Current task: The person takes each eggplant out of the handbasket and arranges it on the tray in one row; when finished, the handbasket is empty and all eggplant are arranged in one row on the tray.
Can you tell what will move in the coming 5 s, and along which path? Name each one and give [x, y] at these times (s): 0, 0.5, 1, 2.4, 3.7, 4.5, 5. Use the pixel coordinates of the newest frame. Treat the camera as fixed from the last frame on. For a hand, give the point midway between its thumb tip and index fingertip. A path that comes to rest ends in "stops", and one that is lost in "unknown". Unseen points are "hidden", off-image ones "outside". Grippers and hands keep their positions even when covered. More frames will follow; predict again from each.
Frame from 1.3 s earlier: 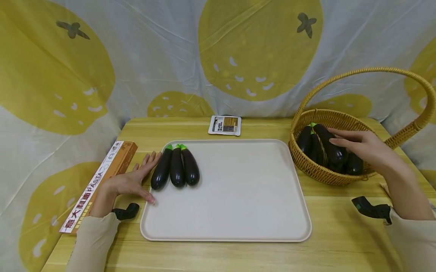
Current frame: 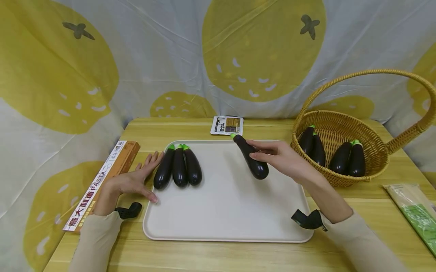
dark purple eggplant: [251, 157] [219, 160] [208, 163] stops
right hand: [244, 149] [211, 153] [200, 156] [195, 157] [199, 153] [267, 131] [314, 131]

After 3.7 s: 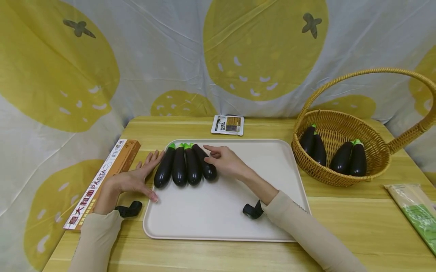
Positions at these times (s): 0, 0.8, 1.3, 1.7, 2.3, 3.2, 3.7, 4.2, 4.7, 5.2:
dark purple eggplant: [319, 150] [319, 150] [319, 150] [319, 150] [319, 150] [319, 153] [319, 153] [320, 151] [327, 148] [330, 152]
right hand: [199, 152] [268, 130] [315, 131] [319, 136] [315, 139] [314, 141] [312, 142] [314, 140] [324, 134] [323, 138]

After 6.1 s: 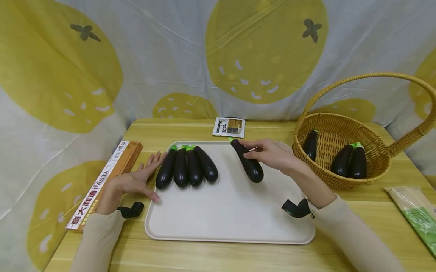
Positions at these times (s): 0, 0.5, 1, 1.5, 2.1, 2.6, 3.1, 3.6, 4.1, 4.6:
dark purple eggplant: [247, 161] [224, 163] [220, 163] stops
right hand: [237, 148] [213, 152] [208, 153] [207, 155] [206, 155] [218, 148] [275, 137] [316, 135] [312, 137] [309, 139]

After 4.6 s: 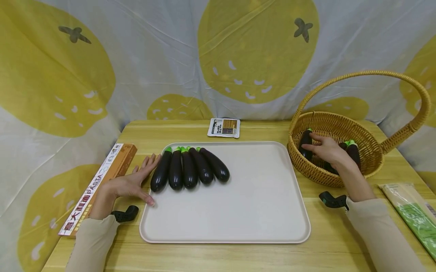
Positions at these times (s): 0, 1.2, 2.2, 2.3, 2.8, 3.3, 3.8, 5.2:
dark purple eggplant: [307, 145] [316, 140] [267, 159] [256, 158] [234, 159] [230, 161] [231, 164] [230, 166]
right hand: [303, 138] [315, 133] [263, 152] [252, 152] [228, 153] [223, 156] [224, 160] [225, 160]

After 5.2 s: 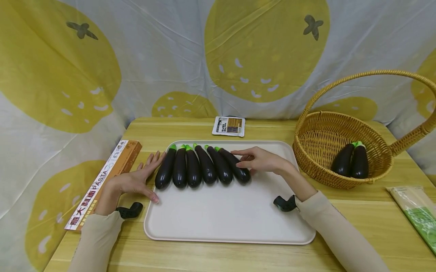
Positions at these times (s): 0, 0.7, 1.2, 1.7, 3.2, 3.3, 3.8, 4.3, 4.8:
dark purple eggplant: [360, 161] [360, 161] [360, 161] [360, 161] [352, 160] [352, 159] [351, 159] [350, 158] [351, 149]
right hand: [230, 159] [238, 154] [277, 145] [332, 135] [345, 144] [344, 145] [342, 147] [340, 145] [339, 136]

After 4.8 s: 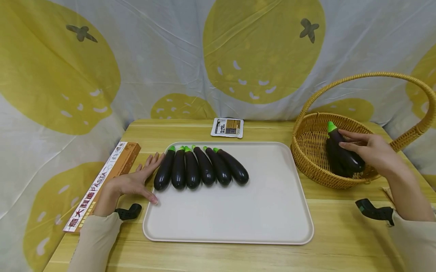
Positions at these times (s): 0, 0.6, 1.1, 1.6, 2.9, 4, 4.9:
dark purple eggplant: [347, 149] [315, 162] [265, 159] [250, 158] [252, 157] [247, 164] [247, 164]
right hand: [336, 137] [302, 149] [253, 149] [237, 151] [244, 152] [242, 159] [241, 158]

